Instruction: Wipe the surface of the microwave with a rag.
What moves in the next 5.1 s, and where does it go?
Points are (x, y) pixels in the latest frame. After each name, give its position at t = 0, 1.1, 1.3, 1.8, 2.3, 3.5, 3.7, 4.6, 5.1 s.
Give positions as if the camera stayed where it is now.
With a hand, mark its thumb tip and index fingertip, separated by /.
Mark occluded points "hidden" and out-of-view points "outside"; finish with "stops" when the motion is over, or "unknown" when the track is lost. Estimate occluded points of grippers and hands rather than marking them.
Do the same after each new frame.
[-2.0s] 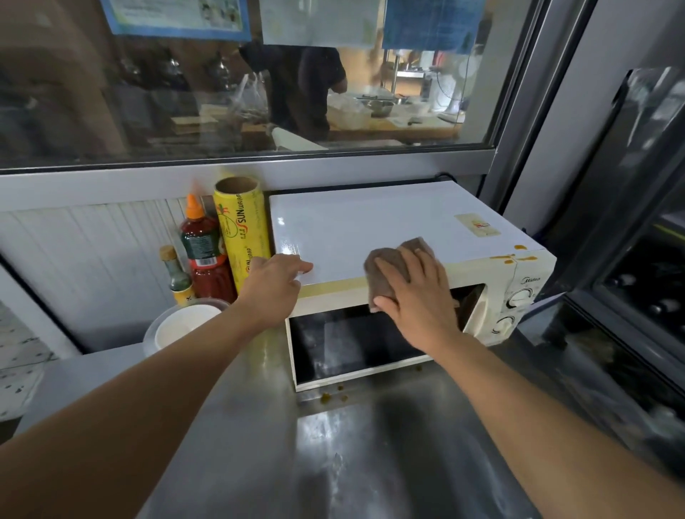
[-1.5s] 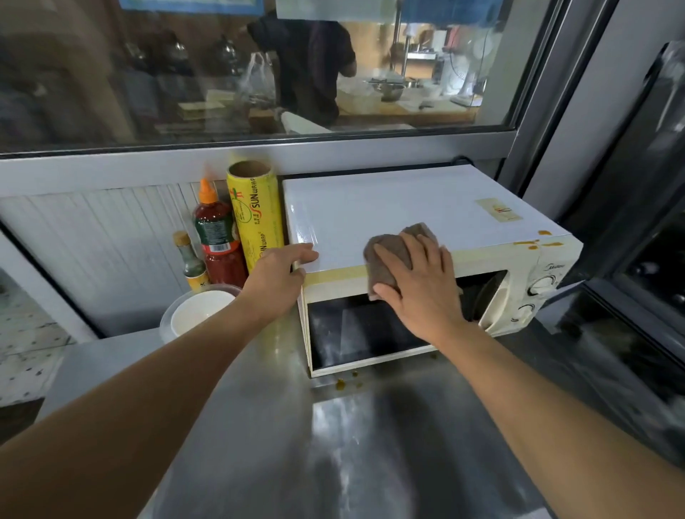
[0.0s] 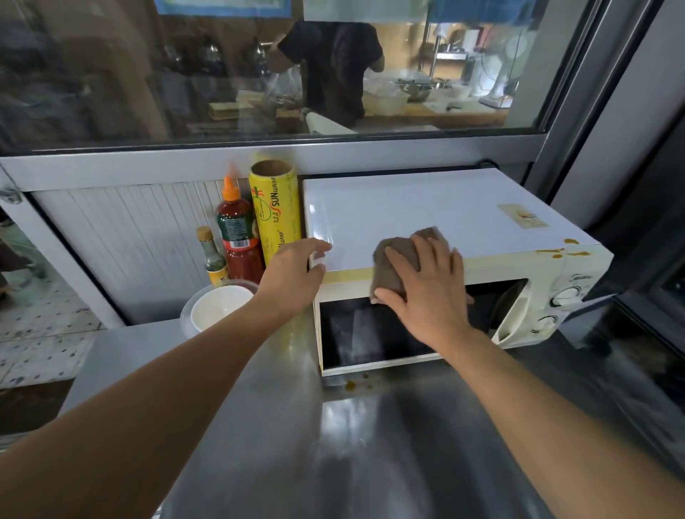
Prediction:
brown cleaning rag: (402, 260) (506, 251) (471, 253) (504, 242) (546, 233) (522, 206) (511, 198) (462, 181) (439, 178)
left hand: (318, 262)/(329, 241) (406, 248)/(423, 236) (408, 252)/(422, 228) (442, 235)/(461, 219) (441, 224)/(458, 211) (429, 206)/(440, 194) (425, 202)/(432, 192) (402, 192)/(401, 179) (405, 188)/(400, 172)
right hand: (380, 285)/(394, 257) (488, 279)/(492, 243) (455, 281)/(458, 247) (495, 251)/(486, 243) (518, 233)/(515, 216) (505, 205)/(502, 189) (489, 198)/(489, 183) (445, 178)/(439, 165) (425, 178)/(417, 164)

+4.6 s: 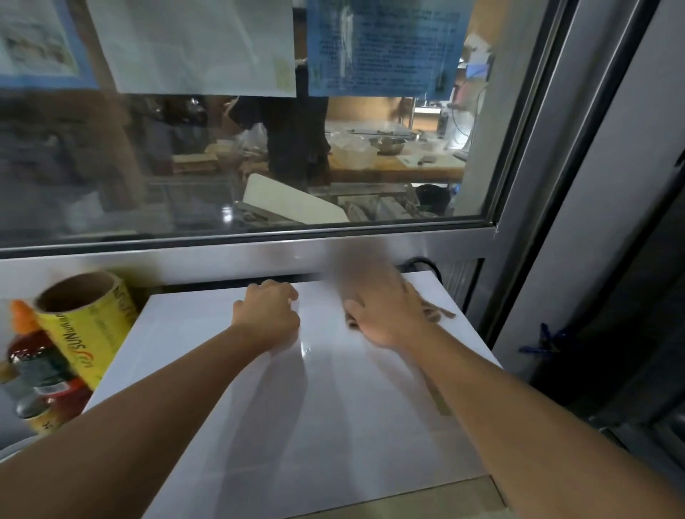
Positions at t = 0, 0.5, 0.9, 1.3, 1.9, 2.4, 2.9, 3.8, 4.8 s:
brown cleaning rag: (377, 297) (344, 293) (424, 282) (432, 297) (426, 286) (460, 328) (489, 378) (559, 477) (561, 501)
left hand: (286, 317)/(294, 291) (295, 308)/(296, 280) (352, 304)/(357, 279) (356, 304)/(361, 284) (403, 318)/(399, 297) (402, 320)/(400, 301) (444, 393)/(453, 359) (404, 461)/(420, 417) (473, 504)/(478, 447)
right hand: (350, 295)/(349, 271) (321, 296)/(316, 271) (412, 282)/(419, 264) (430, 297)/(432, 272) (424, 287)/(424, 261) (458, 333)/(454, 295) (488, 387)/(482, 335) (522, 503)/(526, 437) (543, 488)/(575, 425)

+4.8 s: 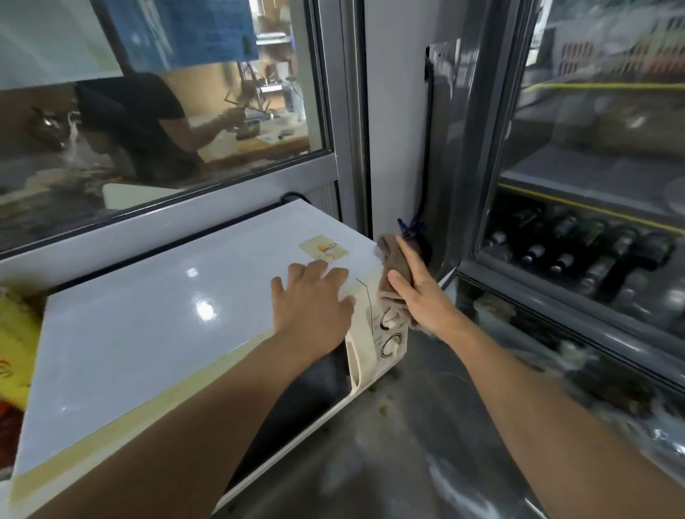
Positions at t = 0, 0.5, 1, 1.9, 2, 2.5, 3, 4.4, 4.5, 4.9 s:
brown cleaning rag: (395, 273) (407, 317) (403, 271) (406, 359) (407, 361) (405, 358) (398, 263) (377, 299) (373, 304) (378, 337)
left hand: (346, 288)/(345, 266) (366, 292)/(364, 269) (363, 298)/(361, 275) (366, 296)/(363, 268) (365, 296)/(362, 269) (364, 296)/(363, 271) (327, 310)/(336, 282) (314, 319)/(329, 293) (314, 319)/(327, 288) (311, 315)/(325, 282)
right hand: (384, 270)/(389, 231) (403, 300)/(390, 290) (397, 278)/(395, 247) (400, 342)/(390, 322) (400, 344)/(391, 320) (401, 331)/(389, 322) (396, 262)/(397, 228) (347, 321)/(350, 278) (350, 331)/(357, 292) (362, 366)/(371, 330)

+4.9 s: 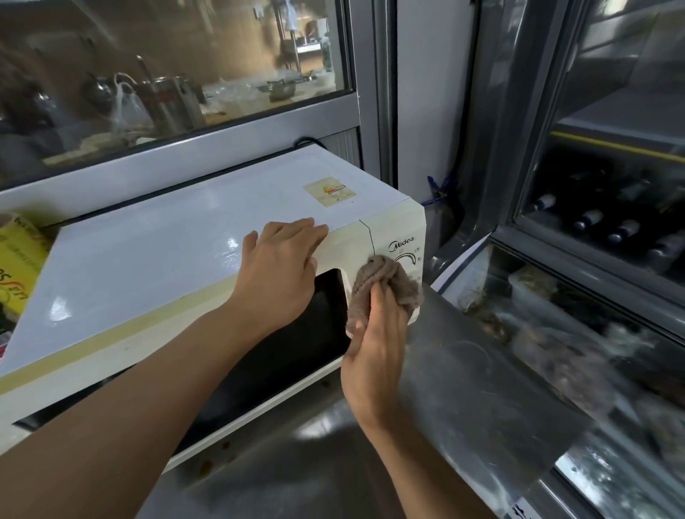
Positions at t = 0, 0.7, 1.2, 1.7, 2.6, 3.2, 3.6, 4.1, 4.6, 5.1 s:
brown cleaning rag: (380, 289) (392, 302) (404, 292) (401, 296) (370, 308) (369, 335) (377, 339) (393, 306) (387, 325) (411, 319)
left hand: (303, 256)/(323, 223) (302, 255)/(320, 223) (302, 255)/(321, 224) (302, 255)/(321, 223) (302, 254)/(323, 225) (294, 266)/(325, 224) (293, 277)/(317, 234) stops
right hand: (359, 319)/(373, 281) (376, 328)/(385, 292) (399, 302)/(417, 280) (406, 295)/(404, 288) (357, 318)/(366, 308) (356, 336)/(365, 329) (354, 341)/(378, 331) (382, 325)/(393, 301) (378, 341)/(389, 313) (410, 324)/(424, 294)

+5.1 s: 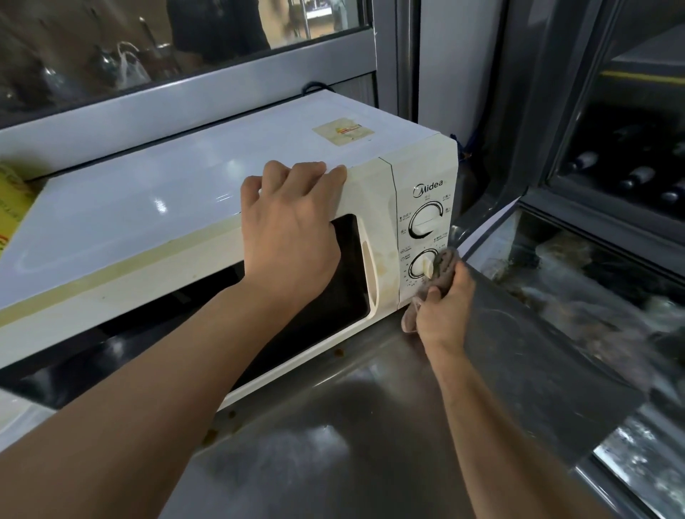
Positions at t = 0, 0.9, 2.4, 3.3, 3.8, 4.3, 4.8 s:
brown cleaning rag: (433, 284) (431, 286) (302, 361) (322, 355) (246, 399) (167, 436) (187, 431)
left hand: (301, 221)/(329, 173) (302, 221)/(329, 172) (181, 276)/(212, 218) (60, 327)/(85, 268) (15, 327)/(49, 284) outside/(14, 300) outside/(12, 302)
right hand: (432, 289)/(449, 256) (436, 291)/(442, 262) (300, 361)/(314, 331) (318, 358)/(354, 319) (238, 399)/(265, 353) (176, 423)/(153, 446) (193, 417)/(227, 376)

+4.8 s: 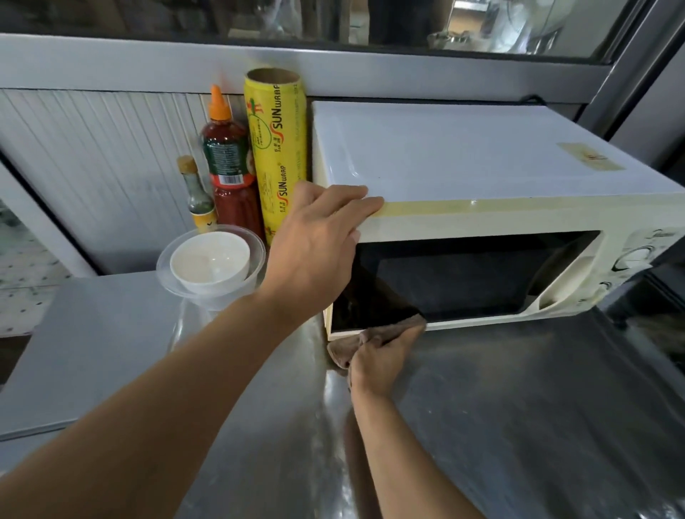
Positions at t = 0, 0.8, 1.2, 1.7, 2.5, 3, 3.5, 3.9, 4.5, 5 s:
brown cleaning rag: (369, 339) (351, 348) (390, 226) (364, 249) (376, 278) (412, 264) (410, 311) (444, 267) (469, 263) (493, 257)
left hand: (341, 228)/(369, 199) (309, 231)/(351, 198) (300, 243)/(337, 180) (295, 252)/(337, 194) (337, 236)/(346, 201) (345, 235)/(347, 196) stops
right hand: (381, 331)/(409, 312) (360, 357)/(361, 314) (382, 257)/(384, 197) (361, 279)/(327, 253) (389, 310)/(349, 285) (436, 290)/(390, 264) (434, 334)/(394, 317) (454, 296)/(421, 271) (482, 294)/(453, 262) (478, 286)/(479, 245)

